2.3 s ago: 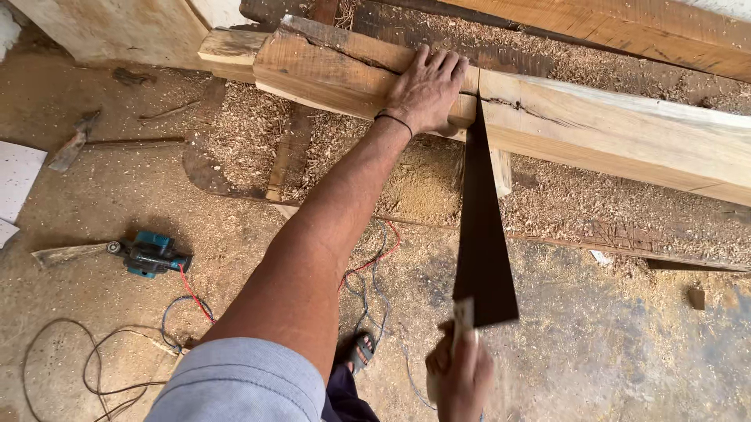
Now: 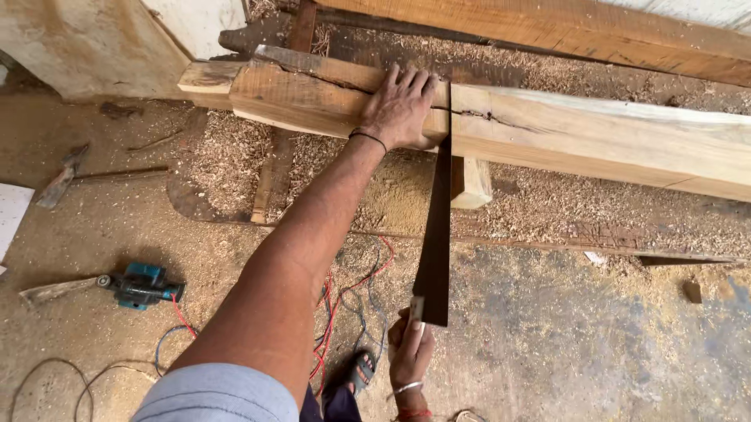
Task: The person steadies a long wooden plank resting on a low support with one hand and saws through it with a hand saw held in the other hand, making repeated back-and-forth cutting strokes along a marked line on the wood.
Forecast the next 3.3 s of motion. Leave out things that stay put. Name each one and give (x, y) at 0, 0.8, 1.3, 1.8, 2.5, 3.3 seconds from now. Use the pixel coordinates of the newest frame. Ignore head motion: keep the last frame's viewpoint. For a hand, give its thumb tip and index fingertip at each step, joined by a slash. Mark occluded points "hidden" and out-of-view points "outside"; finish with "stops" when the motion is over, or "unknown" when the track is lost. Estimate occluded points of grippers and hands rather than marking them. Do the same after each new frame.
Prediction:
hand saw with dark blade: (435, 252) (465, 128) (475, 213) (475, 259) (477, 210) (468, 126)
right hand: (416, 311)/(408, 303) (459, 198)/(452, 183) (471, 279)/(447, 296) (464, 324)/(445, 313) (468, 279)/(450, 265) (459, 205)/(455, 181)

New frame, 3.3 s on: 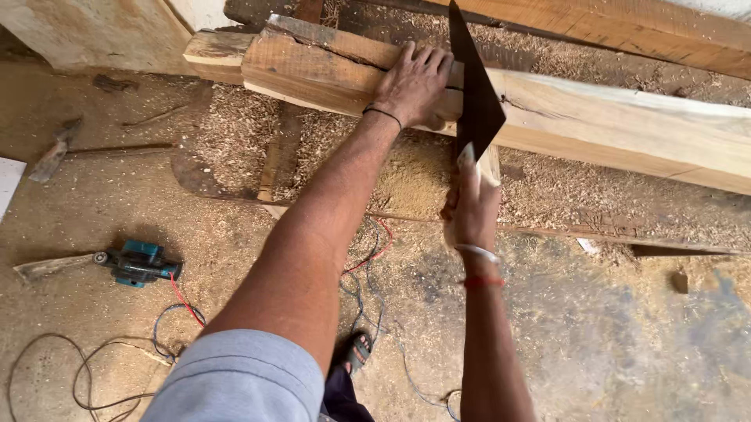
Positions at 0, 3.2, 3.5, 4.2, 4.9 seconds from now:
hand saw with dark blade: (479, 108) (478, 154) (471, 179) (475, 237) (469, 241)
left hand: (437, 131)/(445, 50) (435, 107)/(449, 45) (437, 121)/(446, 48) (439, 133)/(445, 56) (434, 128)/(439, 57)
right hand: (465, 188)/(462, 164) (469, 230)/(468, 194) (452, 258)/(464, 230) (466, 305)/(437, 305) (465, 312)/(448, 303)

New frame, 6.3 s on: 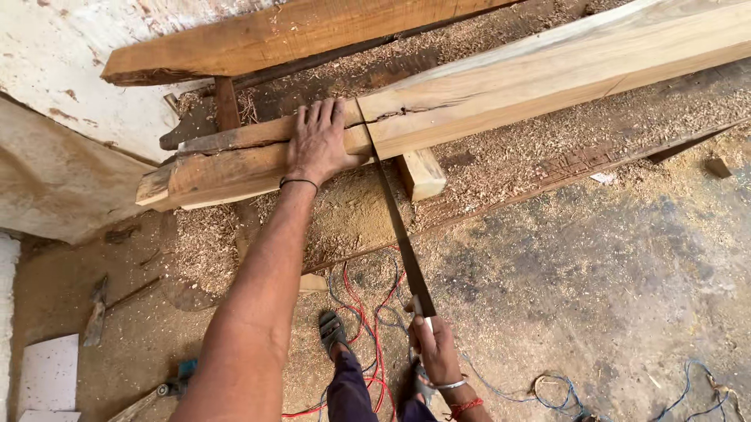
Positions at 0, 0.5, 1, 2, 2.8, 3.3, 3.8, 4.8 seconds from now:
hand saw with dark blade: (406, 252) (402, 249) (389, 155) (448, 222) (412, 159) (453, 216) (444, 215) (396, 133)
left hand: (366, 162)/(337, 98) (361, 162)/(332, 98) (338, 130)/(345, 92) (366, 127)/(353, 80) (387, 152)/(353, 81) (387, 151)/(354, 82) (384, 141)/(355, 80) (380, 148)/(351, 86)
right hand: (415, 314)/(403, 319) (415, 310)/(401, 317) (405, 200)/(393, 225) (464, 285)/(444, 304) (434, 226)/(423, 217) (469, 278)/(450, 297) (456, 274)/(438, 289) (415, 198)/(403, 219)

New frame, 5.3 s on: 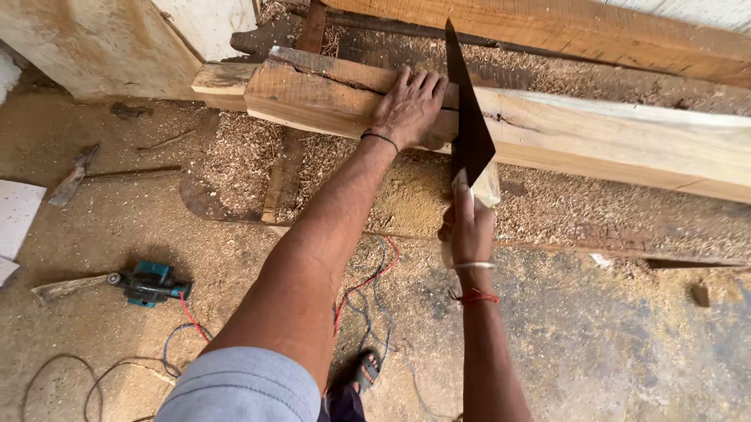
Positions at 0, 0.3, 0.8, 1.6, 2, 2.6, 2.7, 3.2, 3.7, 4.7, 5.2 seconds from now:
hand saw with dark blade: (472, 131) (450, 279) (445, 250) (452, 239) (441, 251) (436, 242) (433, 261) (483, 259) (485, 261) (471, 147) (474, 131)
left hand: (425, 116)/(444, 70) (436, 146)/(437, 80) (432, 140)/(438, 76) (436, 139)/(441, 76) (436, 143)/(440, 75) (438, 135)/(439, 74) (439, 149)/(441, 74) (434, 121)/(446, 72) (436, 134)/(445, 74) (444, 149)/(442, 74) (440, 145)/(441, 75)
right hand: (462, 205)/(449, 209) (436, 336)/(416, 331) (425, 308)/(415, 300) (443, 292)/(420, 293) (425, 307)/(411, 297) (414, 297)/(402, 297) (414, 318)/(399, 321) (465, 329)/(463, 304) (480, 331)/(464, 319) (460, 223)/(452, 214) (467, 200)/(442, 209)

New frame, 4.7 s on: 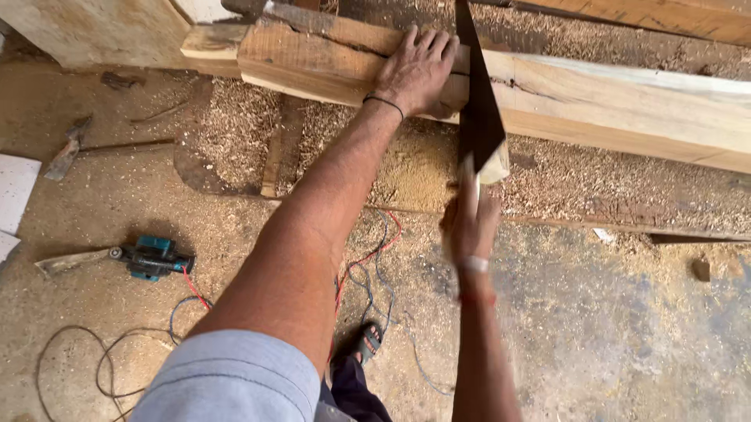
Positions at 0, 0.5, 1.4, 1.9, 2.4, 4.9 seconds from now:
hand saw with dark blade: (480, 115) (483, 98) (463, 255) (453, 224) (491, 235) (467, 253)
right hand: (467, 195)/(458, 186) (474, 172)/(447, 182) (448, 323)/(427, 320) (440, 279)/(420, 274) (480, 334)/(460, 315) (445, 317)/(425, 317)

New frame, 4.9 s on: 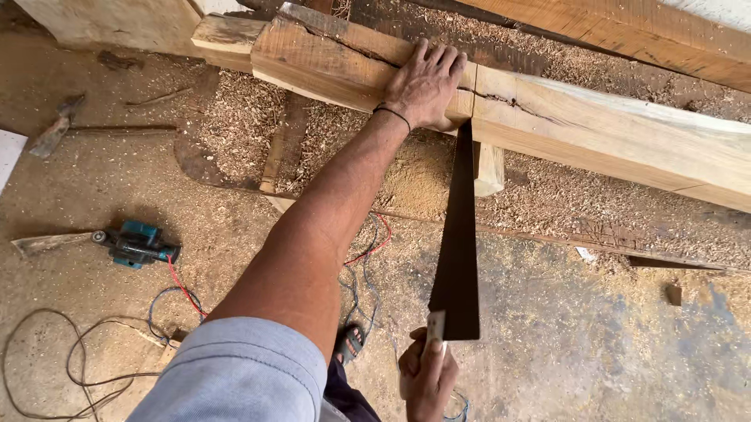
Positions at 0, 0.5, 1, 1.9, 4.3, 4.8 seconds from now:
hand saw with dark blade: (458, 264) (449, 247) (457, 179) (485, 95) (481, 119) (448, 243)
left hand: (451, 129)/(456, 52) (450, 127)/(459, 47) (447, 113)/(459, 48) (445, 131)/(454, 57) (438, 90)/(464, 43) (444, 128)/(455, 52)
right hand: (432, 325)/(413, 324) (426, 306)/(415, 299) (433, 247)/(429, 231) (472, 178)/(474, 166) (458, 206)/(456, 192) (429, 302)/(407, 302)

